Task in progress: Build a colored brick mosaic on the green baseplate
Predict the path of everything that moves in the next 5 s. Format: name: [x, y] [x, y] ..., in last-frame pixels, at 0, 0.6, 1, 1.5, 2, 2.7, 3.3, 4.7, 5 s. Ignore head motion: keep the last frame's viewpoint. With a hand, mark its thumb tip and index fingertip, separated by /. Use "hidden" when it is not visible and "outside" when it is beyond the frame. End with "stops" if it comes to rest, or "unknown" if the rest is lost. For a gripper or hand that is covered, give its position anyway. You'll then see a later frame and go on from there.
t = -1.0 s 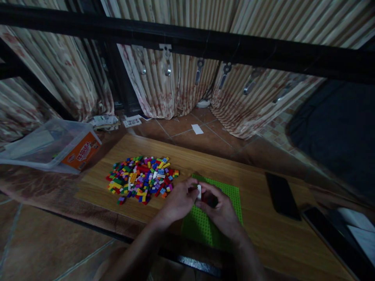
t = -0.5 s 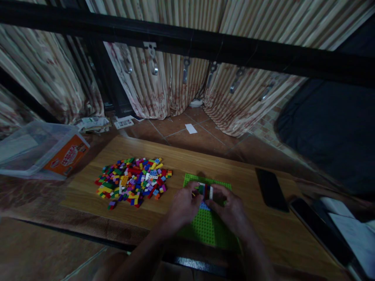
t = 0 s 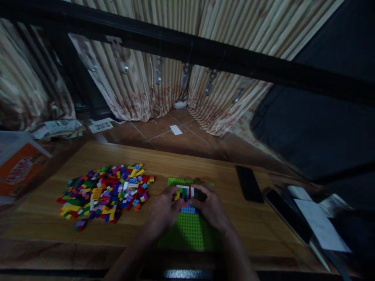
left hand: [178, 199]/[178, 191] [176, 201]/[177, 191] [176, 203]/[176, 190] [178, 206]/[176, 191] [169, 202]/[169, 192] [128, 189]/[133, 181] [127, 191]/[132, 184] [172, 192]/[172, 186] [173, 198]/[173, 190]
right hand: [188, 201]/[189, 187] [191, 202]/[192, 187] [192, 200]/[190, 188] [191, 200]/[190, 189] [190, 199]/[191, 187] [190, 197]/[191, 189] [191, 196]/[191, 189] [201, 193]/[199, 183] [195, 194]/[192, 182]

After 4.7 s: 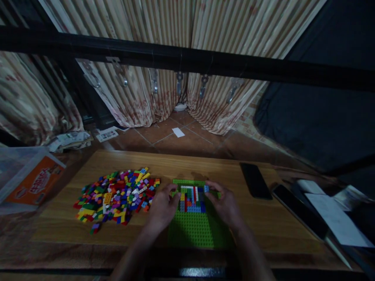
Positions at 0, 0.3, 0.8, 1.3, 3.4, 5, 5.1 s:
left hand: [178, 192]/[179, 186] [180, 197]/[180, 190] [181, 198]/[181, 190] [180, 199]/[181, 191] [183, 196]/[185, 211] [175, 199]/[182, 187] [174, 199]/[181, 188]
right hand: [208, 192]/[205, 182] [201, 193]/[198, 181] [201, 191]/[201, 180] [199, 186]/[197, 187] unknown

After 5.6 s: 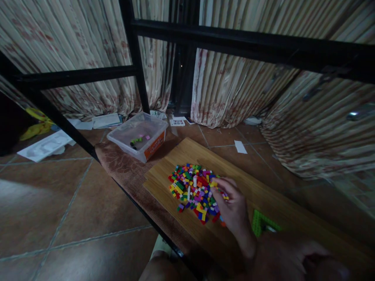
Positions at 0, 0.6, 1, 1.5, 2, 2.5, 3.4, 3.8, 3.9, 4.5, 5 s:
yellow rectangular brick: [214, 184] [334, 260] [321, 270] [296, 257] stops
left hand: outside/[345, 260] [299, 243]/[298, 244] [281, 245]/[273, 229] [276, 250]/[271, 230] [276, 253]/[273, 230] [277, 259]/[276, 231] outside/[296, 251] outside/[308, 250] [279, 245]/[281, 218] [198, 181]/[203, 179] [270, 210]/[259, 205]
right hand: [215, 189]/[213, 182] [340, 257]/[325, 252] [325, 267]/[310, 257] [301, 254]/[294, 252] [300, 252]/[298, 260] [315, 256]/[310, 266] [292, 247]/[289, 251] [302, 249]/[295, 254] [303, 248]/[295, 253] [305, 245]/[298, 247] [310, 245]/[297, 233]

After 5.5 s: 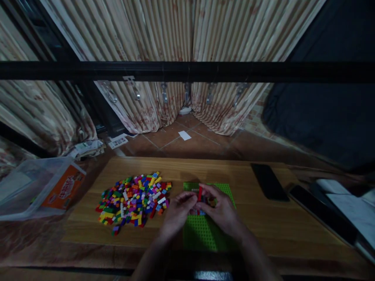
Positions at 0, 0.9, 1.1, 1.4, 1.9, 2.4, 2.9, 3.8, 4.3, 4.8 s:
long red brick: [200, 194] [216, 194] [216, 195] [215, 194] [214, 193] [213, 195] [214, 196] [214, 196] hidden hidden
left hand: [198, 197]/[198, 197] [198, 199]/[194, 192] [196, 198]/[192, 192] [195, 198]/[192, 192] [196, 199]/[191, 191] [196, 199]/[193, 192] [197, 200]/[195, 192] [190, 200]/[192, 191] [145, 184]/[146, 175] [154, 182]/[158, 177]
right hand: [199, 203]/[199, 185] [216, 203]/[209, 191] [215, 203]/[209, 195] [216, 192]/[209, 190] [213, 192]/[207, 191] [212, 191]/[207, 190] [213, 198]/[210, 190] [208, 208]/[206, 189] [212, 202]/[208, 190] [212, 200]/[208, 189]

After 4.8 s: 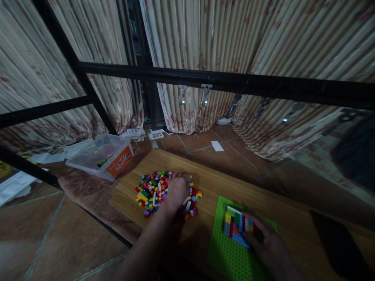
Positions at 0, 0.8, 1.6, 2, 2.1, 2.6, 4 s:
yellow brick: hidden hidden hidden hidden hidden [232, 219] [238, 224]
left hand: [187, 182]/[191, 179] [171, 178]/[174, 175] [176, 188]/[181, 184] [178, 186]/[180, 186] [178, 185]/[179, 184] [227, 217]/[230, 220] [233, 220]/[231, 220]
right hand: [246, 230]/[242, 215] [245, 229]/[242, 215] [245, 228]/[242, 215] [246, 229]/[242, 214] [246, 229]/[242, 214] [246, 227]/[242, 213] [243, 222]/[247, 210]

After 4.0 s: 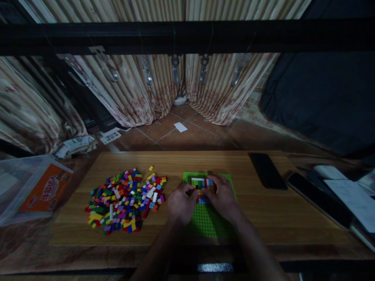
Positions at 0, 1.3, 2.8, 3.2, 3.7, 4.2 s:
short white brick: hidden hidden [184, 187] [193, 187] [189, 189] [193, 191]
left hand: [196, 192]/[196, 191] [142, 180]/[146, 176] [180, 189]/[184, 190] [189, 190]/[194, 189] [186, 191]/[188, 192] [192, 197]/[193, 197]
right hand: [205, 188]/[206, 177] [218, 181]/[218, 177] [214, 181]/[212, 178] stops

